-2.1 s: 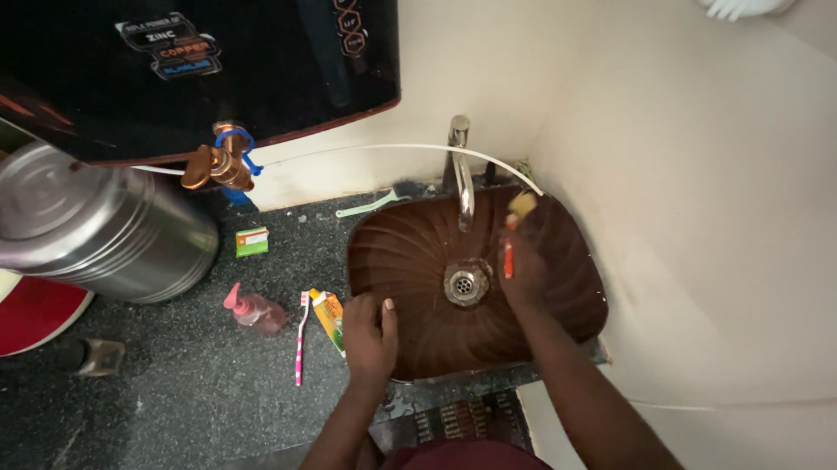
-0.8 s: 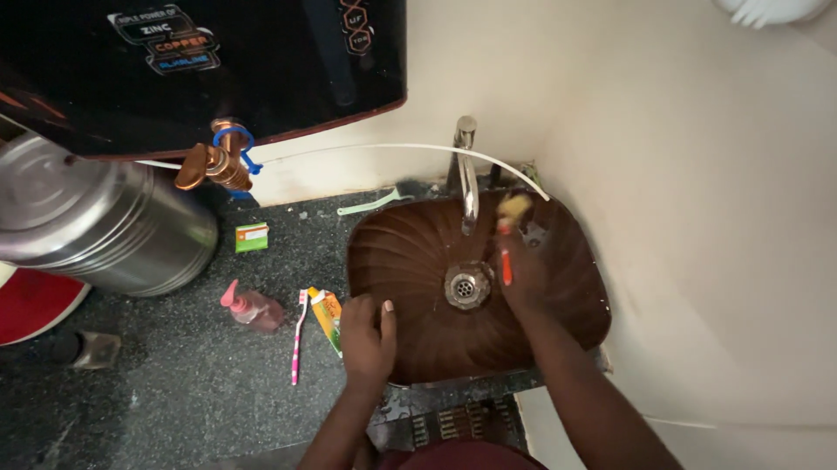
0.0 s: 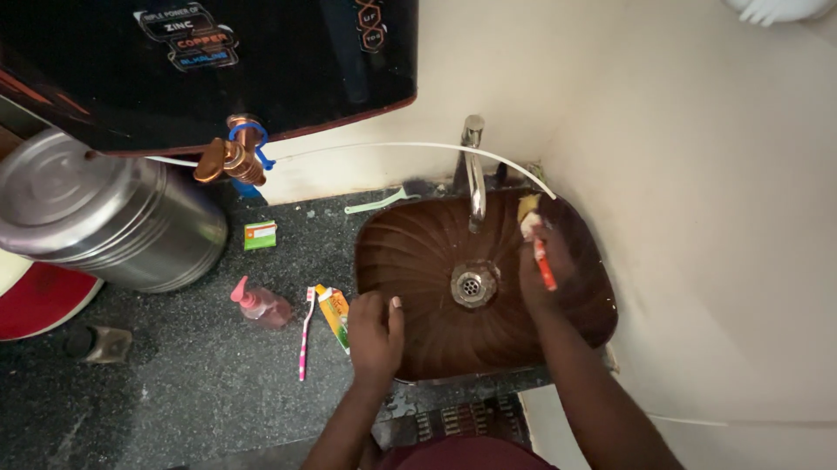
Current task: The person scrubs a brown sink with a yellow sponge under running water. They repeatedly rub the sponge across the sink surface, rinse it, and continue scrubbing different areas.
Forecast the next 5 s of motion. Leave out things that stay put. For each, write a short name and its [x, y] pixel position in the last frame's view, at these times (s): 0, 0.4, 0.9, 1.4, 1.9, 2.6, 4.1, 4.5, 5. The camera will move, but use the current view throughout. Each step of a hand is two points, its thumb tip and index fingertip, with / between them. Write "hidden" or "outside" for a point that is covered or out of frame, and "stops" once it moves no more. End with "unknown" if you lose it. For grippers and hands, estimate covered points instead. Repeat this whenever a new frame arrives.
orange-handled brush with yellow bristles: [535, 235] [578, 236] [549, 241] [518, 226] [501, 227] [478, 236] [532, 242] [453, 254] [379, 260]
left hand: [396, 301]/[386, 305] [396, 302]/[386, 305] [395, 300]/[383, 300] [395, 300]/[386, 306] [391, 297]/[384, 304] [391, 296]/[384, 303] [385, 299]/[375, 291] [380, 299]/[374, 293] [376, 300]/[362, 286]
right hand: [532, 240]/[539, 229] [579, 237]/[583, 229] [549, 236]/[549, 234] [513, 228]/[515, 220] [492, 235]/[494, 226] [478, 239]/[479, 231] [525, 252]/[530, 246] [446, 267]/[448, 256] [386, 276]/[376, 259]

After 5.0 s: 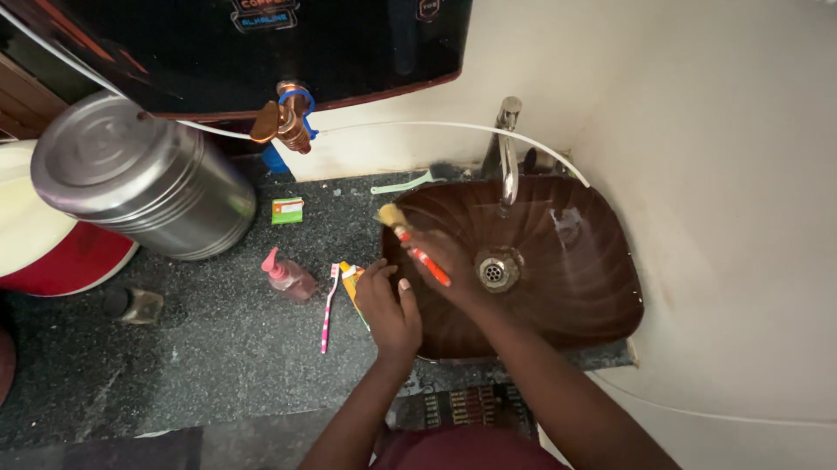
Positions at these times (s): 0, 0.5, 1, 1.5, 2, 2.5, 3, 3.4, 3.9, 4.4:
orange-handled brush with yellow bristles: [409, 242] [444, 228] [418, 235] [448, 227] [451, 222] [465, 223] [478, 223] [449, 248] [520, 309] [546, 288]
left hand: [405, 282]/[392, 267] [404, 279]/[391, 265] [407, 280]/[393, 265] [407, 279]/[395, 268] [407, 280]/[395, 267] [407, 278]/[395, 267] [409, 278]/[397, 265] [434, 286]/[424, 284] [416, 280]/[416, 290] [416, 282]/[417, 289]
right hand: [415, 258]/[407, 241] [439, 231]/[441, 217] [417, 248]/[412, 236] [442, 230]/[442, 219] [445, 229]/[445, 217] [457, 228]/[458, 217] [470, 228]/[472, 218] [449, 256]/[444, 251] [506, 312]/[513, 311] [558, 272]/[566, 282]

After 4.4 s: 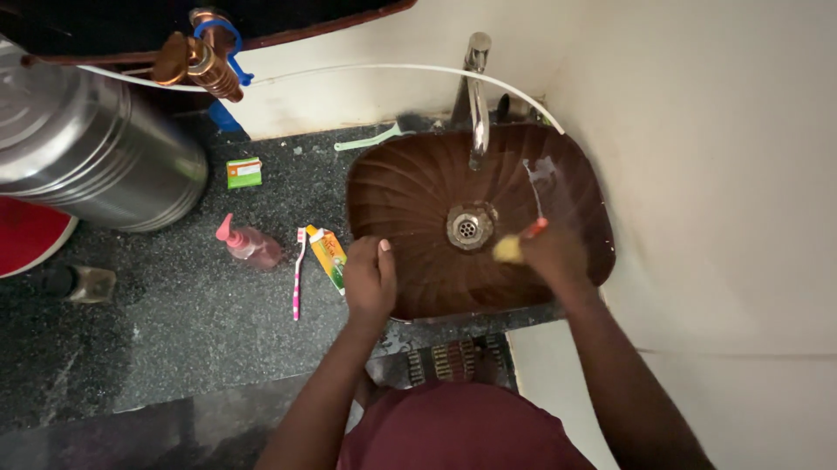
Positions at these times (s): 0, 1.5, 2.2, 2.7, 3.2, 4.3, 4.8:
orange-handled brush with yellow bristles: [519, 242] [466, 196] [519, 182] [466, 269] [544, 177] [423, 249] [565, 241]
left hand: [384, 243]/[385, 251] [388, 244]/[385, 257] [386, 244]/[386, 255] [378, 245]/[383, 245] [382, 244]/[384, 245] [374, 250]/[379, 233] [366, 250]/[376, 237]
right hand: [530, 225]/[538, 234] [463, 207]/[463, 200] [514, 182]/[521, 178] [461, 270]/[461, 277] [539, 187]/[541, 177] [418, 257]/[411, 258] [562, 249]/[574, 242]

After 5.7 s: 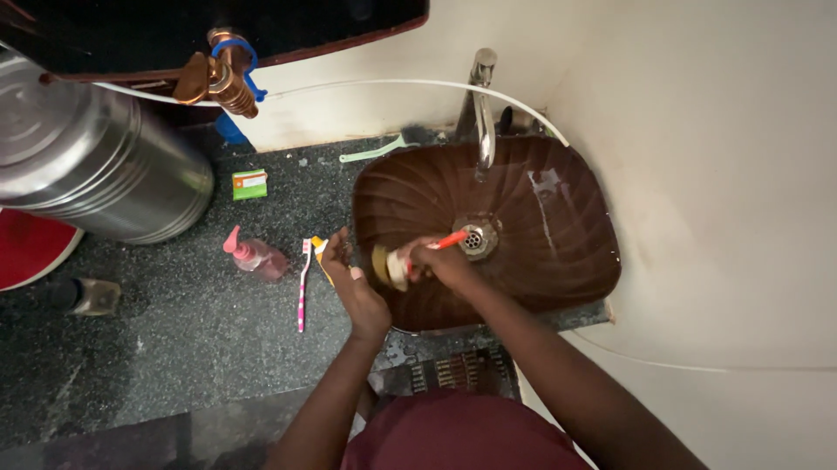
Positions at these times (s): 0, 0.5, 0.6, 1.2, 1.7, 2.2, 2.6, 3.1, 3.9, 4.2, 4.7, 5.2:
orange-handled brush with yellow bristles: [416, 256] [422, 249] [413, 241] [404, 249] [404, 220] [401, 199] [393, 214] [409, 196] [455, 193] [470, 193] [494, 188] [505, 188]
left hand: [355, 268]/[335, 235] [359, 265]/[340, 235] [360, 265]/[339, 236] [362, 264]/[343, 235] [364, 263]/[356, 235] [365, 263]/[359, 237] [374, 264]/[367, 239] [376, 266]/[371, 245] [400, 266]/[394, 253] [420, 273]/[407, 279] stops
right hand: [412, 255]/[401, 261] [419, 239]/[411, 245] [417, 239]/[409, 244] [402, 252]/[395, 251] [400, 224]/[395, 222] [401, 218]/[391, 210] [395, 224]/[385, 211] [401, 194]/[399, 207] [449, 201]/[448, 189] [472, 203]/[469, 188] [494, 197]/[491, 187] [509, 196]/[505, 183]

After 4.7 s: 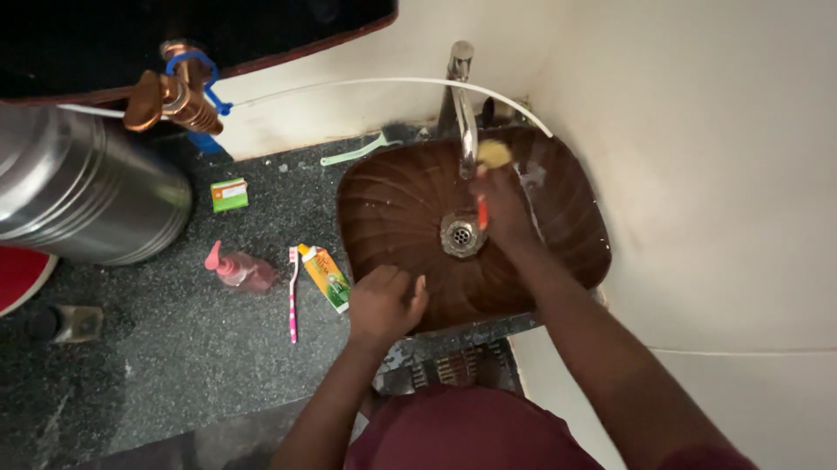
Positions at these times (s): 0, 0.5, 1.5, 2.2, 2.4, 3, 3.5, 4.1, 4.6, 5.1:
orange-handled brush with yellow bristles: [485, 183] [496, 182] [561, 221] [580, 247] [540, 261] [498, 257] [454, 273] [415, 262] [418, 232] [405, 211]
left hand: [421, 280]/[403, 293] [421, 277]/[404, 287] [419, 275]/[404, 287] [400, 274]/[399, 276] [393, 272]/[394, 270] [387, 270]/[394, 274] [374, 279]/[382, 255] [359, 278]/[351, 239] [367, 269]/[371, 247] [370, 270]/[373, 248]
right hand: [485, 192]/[481, 182] [500, 190]/[496, 177] [555, 239]/[552, 226] [571, 245]/[581, 247] [537, 259]/[534, 261] [490, 253]/[497, 253] [442, 268]/[447, 270] [409, 264]/[410, 260] [412, 235]/[408, 229] [400, 228]/[395, 218]

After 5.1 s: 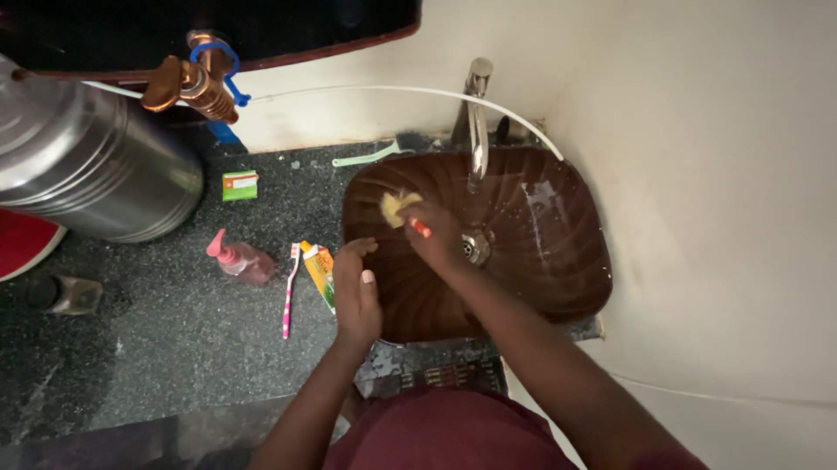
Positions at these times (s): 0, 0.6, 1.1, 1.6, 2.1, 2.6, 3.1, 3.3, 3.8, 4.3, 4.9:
orange-handled brush with yellow bristles: [408, 215] [430, 217] [519, 211] [440, 223] [485, 291] [448, 207] [468, 292] [403, 262] [454, 209] [524, 248] [505, 207]
left hand: [367, 269]/[373, 248] [373, 267]/[375, 246] [377, 267]/[378, 248] [391, 267]/[387, 256] [387, 264]/[385, 257] [385, 264]/[382, 262] [382, 264]/[383, 253] [382, 264]/[384, 255] [380, 267]/[382, 255] [394, 270]/[386, 259] [394, 265]/[381, 259]
right hand: [401, 232]/[397, 222] [429, 231]/[421, 225] [509, 218]/[505, 211] [444, 238]/[436, 228] [484, 299]/[482, 299] [442, 215]/[436, 211] [460, 301]/[459, 300] [404, 274]/[409, 271] [458, 225]/[449, 217] [513, 258]/[515, 259] [501, 216]/[499, 205]

